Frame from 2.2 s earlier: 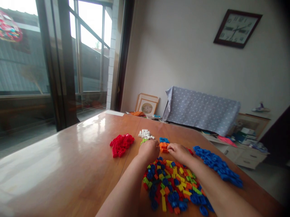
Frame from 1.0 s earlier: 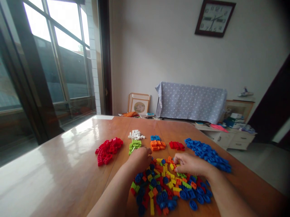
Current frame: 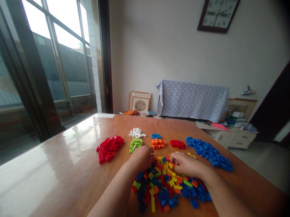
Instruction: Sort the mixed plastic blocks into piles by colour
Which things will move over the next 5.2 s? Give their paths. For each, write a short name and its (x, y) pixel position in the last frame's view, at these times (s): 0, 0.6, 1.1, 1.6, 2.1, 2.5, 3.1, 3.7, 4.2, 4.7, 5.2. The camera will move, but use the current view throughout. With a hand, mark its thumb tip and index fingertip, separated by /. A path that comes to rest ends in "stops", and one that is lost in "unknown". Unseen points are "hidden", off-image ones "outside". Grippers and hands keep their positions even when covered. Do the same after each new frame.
orange brick: (169, 158) (170, 156) (162, 146) (164, 146) (160, 147) stops
right hand: (179, 168)/(175, 165) (174, 157)/(173, 156) (165, 149)/(165, 148) (167, 146)/(166, 147) (164, 149)/(164, 148) (165, 149)/(165, 149) (165, 150)/(165, 149) (171, 150)/(171, 151) (169, 149)/(169, 150) (176, 156)/(175, 156) (174, 157)/(173, 155)

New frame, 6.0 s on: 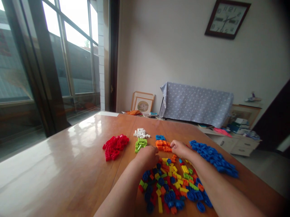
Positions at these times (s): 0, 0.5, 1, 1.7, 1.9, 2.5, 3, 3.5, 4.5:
orange brick: (174, 157) (174, 157) (169, 147) (169, 148) hidden hidden hidden hidden hidden
orange brick: (174, 160) (174, 160) (174, 160) (174, 160) (174, 160) (174, 160) (173, 159) (172, 149) (172, 149)
right hand: (174, 151)/(172, 148) (178, 157)/(176, 156) (171, 148)/(171, 148) (175, 153)/(173, 152) (178, 159)/(174, 157) (171, 148)/(171, 148) (176, 158)/(173, 156) (173, 152)/(172, 151) (174, 153)/(173, 152)

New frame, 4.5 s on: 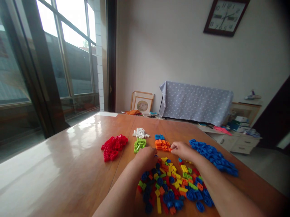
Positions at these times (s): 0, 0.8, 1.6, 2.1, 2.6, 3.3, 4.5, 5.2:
right hand: (173, 153)/(172, 152) (174, 145)/(172, 145) (172, 146)/(175, 150) (173, 147)/(175, 150) (174, 148)/(174, 151) (177, 151)/(180, 154) (184, 159)/(185, 161) (176, 159)/(172, 155)

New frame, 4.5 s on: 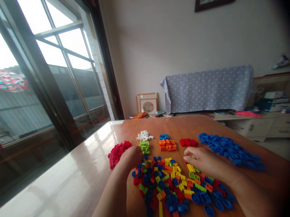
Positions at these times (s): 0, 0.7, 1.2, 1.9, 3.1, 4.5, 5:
round blue block: hidden (162, 152) (175, 151) (223, 141) hidden hidden hidden
round blue block: hidden hidden (150, 155) hidden (149, 156) (160, 150) (177, 150)
right hand: (186, 158)/(189, 160) (175, 159)/(172, 155) (175, 154)/(175, 155) (221, 136)/(223, 132) (214, 137)/(212, 136) (191, 141)/(190, 143) (176, 152)/(176, 156)

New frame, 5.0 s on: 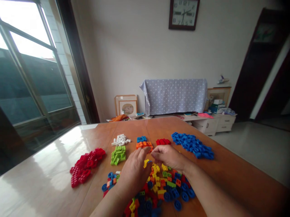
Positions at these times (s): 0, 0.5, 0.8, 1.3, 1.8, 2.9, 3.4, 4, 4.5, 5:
round blue block: hidden hidden hidden hidden (139, 166) (168, 142) (191, 141) hidden hidden hidden
round blue block: hidden hidden hidden hidden hidden hidden hidden (130, 166) (135, 159) (152, 152)
left hand: (148, 164)/(151, 151) (141, 156)/(141, 151) (136, 154)/(138, 150) (127, 154)/(129, 153) (141, 164)/(141, 167) (141, 155)/(141, 151) (129, 152)/(130, 150) (126, 167)/(130, 163) (135, 159)/(137, 160) (145, 160)/(145, 152)

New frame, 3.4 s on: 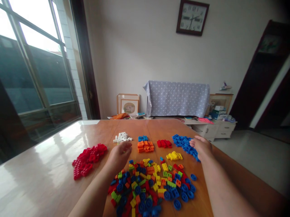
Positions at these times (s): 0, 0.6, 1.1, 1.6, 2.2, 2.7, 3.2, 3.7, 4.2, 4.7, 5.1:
small light-blue block: (161, 159) (161, 159) (161, 159) (161, 159) (161, 159) (161, 159) (161, 159) (161, 159) (150, 160) hidden hidden
round blue block: hidden (131, 164) (137, 157) (155, 151) (194, 146) hidden hidden hidden hidden hidden hidden
left hand: (132, 149)/(132, 147) (127, 164)/(131, 160) (137, 156)/(139, 158) (147, 157)/(147, 151) (138, 153)/(140, 152) (136, 153)/(137, 152) (132, 153)/(133, 152) (133, 154)/(135, 153) (146, 164)/(148, 158) (140, 161)/(142, 157) (116, 159)/(117, 161)
right hand: (192, 140)/(193, 136) (173, 140)/(172, 140) (159, 147)/(158, 149) (157, 151)/(157, 151) (193, 140)/(195, 139) (183, 139)/(183, 139) (166, 158)/(166, 159) (163, 158)/(165, 160) (152, 159)/(152, 161) (151, 157)/(152, 161) (154, 154)/(155, 158)

